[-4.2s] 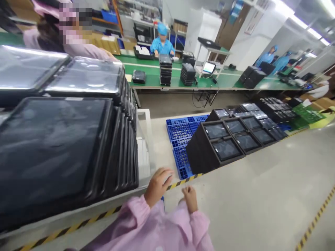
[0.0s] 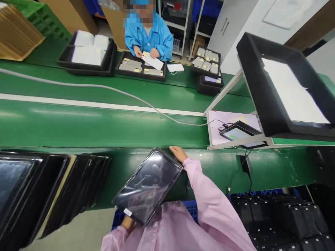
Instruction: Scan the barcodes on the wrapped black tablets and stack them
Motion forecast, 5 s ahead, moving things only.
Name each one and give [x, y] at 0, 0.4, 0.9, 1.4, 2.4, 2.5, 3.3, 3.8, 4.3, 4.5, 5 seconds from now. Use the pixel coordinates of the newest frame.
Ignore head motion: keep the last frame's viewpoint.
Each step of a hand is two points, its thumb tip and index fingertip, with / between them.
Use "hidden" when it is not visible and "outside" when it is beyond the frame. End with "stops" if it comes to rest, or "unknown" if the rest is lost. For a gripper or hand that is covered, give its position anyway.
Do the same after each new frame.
handheld barcode scanner: hidden [187, 167] [233, 219] outside [207, 219] [209, 219] [226, 192] [190, 247] [184, 242] [184, 242] [199, 248]
wrapped black tablet: [148, 185] [157, 184] [169, 183] [182, 183] [179, 187] [180, 191] [200, 180] [209, 176] stops
wrapped black tablet: hidden hidden hidden hidden hidden hidden [172, 186] [176, 178] [180, 178] [180, 178] [179, 184]
right hand: [171, 147]/[172, 152] [183, 176]/[187, 173] [222, 226]/[224, 225] outside [198, 221]/[200, 210] [201, 222]/[202, 211] [223, 192]/[221, 191] outside/[185, 250] outside/[179, 243] outside/[179, 243] outside

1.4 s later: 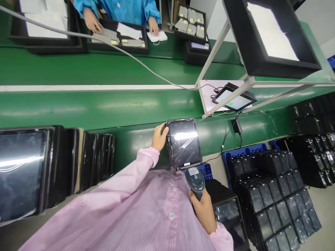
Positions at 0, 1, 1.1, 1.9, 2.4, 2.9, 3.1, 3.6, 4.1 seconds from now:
handheld barcode scanner: [195, 181] [208, 161] [209, 161] [222, 148] [198, 177] [193, 177] [193, 176] [205, 178] hidden
wrapped black tablet: [184, 144] [183, 146] [184, 147] [200, 140] [206, 137] [206, 137] [206, 137] [206, 137] hidden
wrapped black tablet: hidden hidden hidden [177, 150] [179, 143] [182, 142] [182, 142] [182, 144] [210, 142]
left hand: [168, 127]/[167, 122] [175, 128]/[169, 124] [179, 128]/[171, 124] unknown
right hand: [190, 190]/[189, 187] [202, 162]/[202, 158] [204, 162]/[204, 159] [219, 148]/[218, 149] [195, 186]/[195, 181] [190, 185]/[190, 179] [190, 186]/[190, 179] [199, 183]/[199, 184] unknown

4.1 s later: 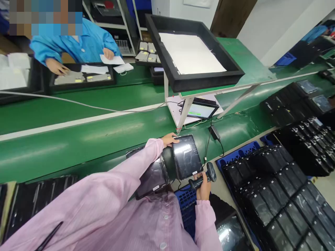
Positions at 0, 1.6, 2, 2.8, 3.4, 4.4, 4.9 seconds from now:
handheld barcode scanner: hidden [160, 204] [170, 181] [205, 162] [156, 202] [158, 203] [195, 179]
wrapped black tablet: [151, 173] [154, 165] [152, 169] [185, 152] [189, 149] stops
wrapped black tablet: hidden hidden hidden [150, 169] [150, 166] [149, 167] [169, 161]
left hand: [181, 142]/[177, 138] [136, 159]/[134, 152] [136, 157]/[133, 152] [171, 141]/[169, 136] [140, 174]/[137, 172] [141, 172]/[135, 171] [158, 164]/[155, 161]

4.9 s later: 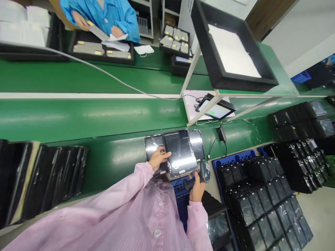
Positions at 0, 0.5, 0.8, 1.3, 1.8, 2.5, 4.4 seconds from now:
handheld barcode scanner: [202, 174] [211, 163] [184, 179] [166, 185] [171, 184] [207, 182] hidden
wrapped black tablet: [180, 152] [194, 146] [193, 146] [193, 146] [193, 146] hidden hidden
wrapped black tablet: [155, 150] [155, 150] [160, 153] [162, 153] [176, 150] [195, 146] [195, 145]
left hand: [172, 153]/[167, 150] [191, 147]/[185, 144] [157, 148]/[154, 144] [153, 155]/[147, 155] unknown
right hand: [196, 172]/[198, 169] [206, 162]/[206, 162] [181, 185]/[182, 182] [163, 194]/[165, 189] [166, 191]/[168, 187] [200, 185]/[200, 191] unknown

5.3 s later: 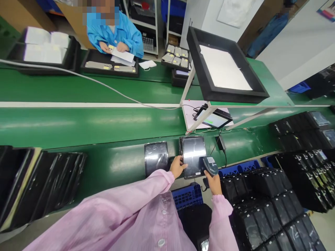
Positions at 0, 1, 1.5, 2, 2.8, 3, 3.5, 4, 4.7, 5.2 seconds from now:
handheld barcode scanner: [210, 167] [161, 189] [161, 189] [163, 190] [207, 189] [219, 182] [169, 179] [159, 151] stops
wrapped black tablet: [157, 158] [158, 159] [157, 160] [165, 159] [183, 157] [196, 157] stops
left hand: [187, 166]/[185, 159] [150, 169]/[147, 168] [154, 161]/[148, 161] unknown
right hand: [205, 170]/[205, 168] [157, 199]/[160, 194] [158, 199]/[160, 194] [160, 199]/[161, 195] [198, 189]/[200, 186] [211, 178]/[215, 175] [166, 187]/[169, 182] [154, 156]/[157, 156] stops

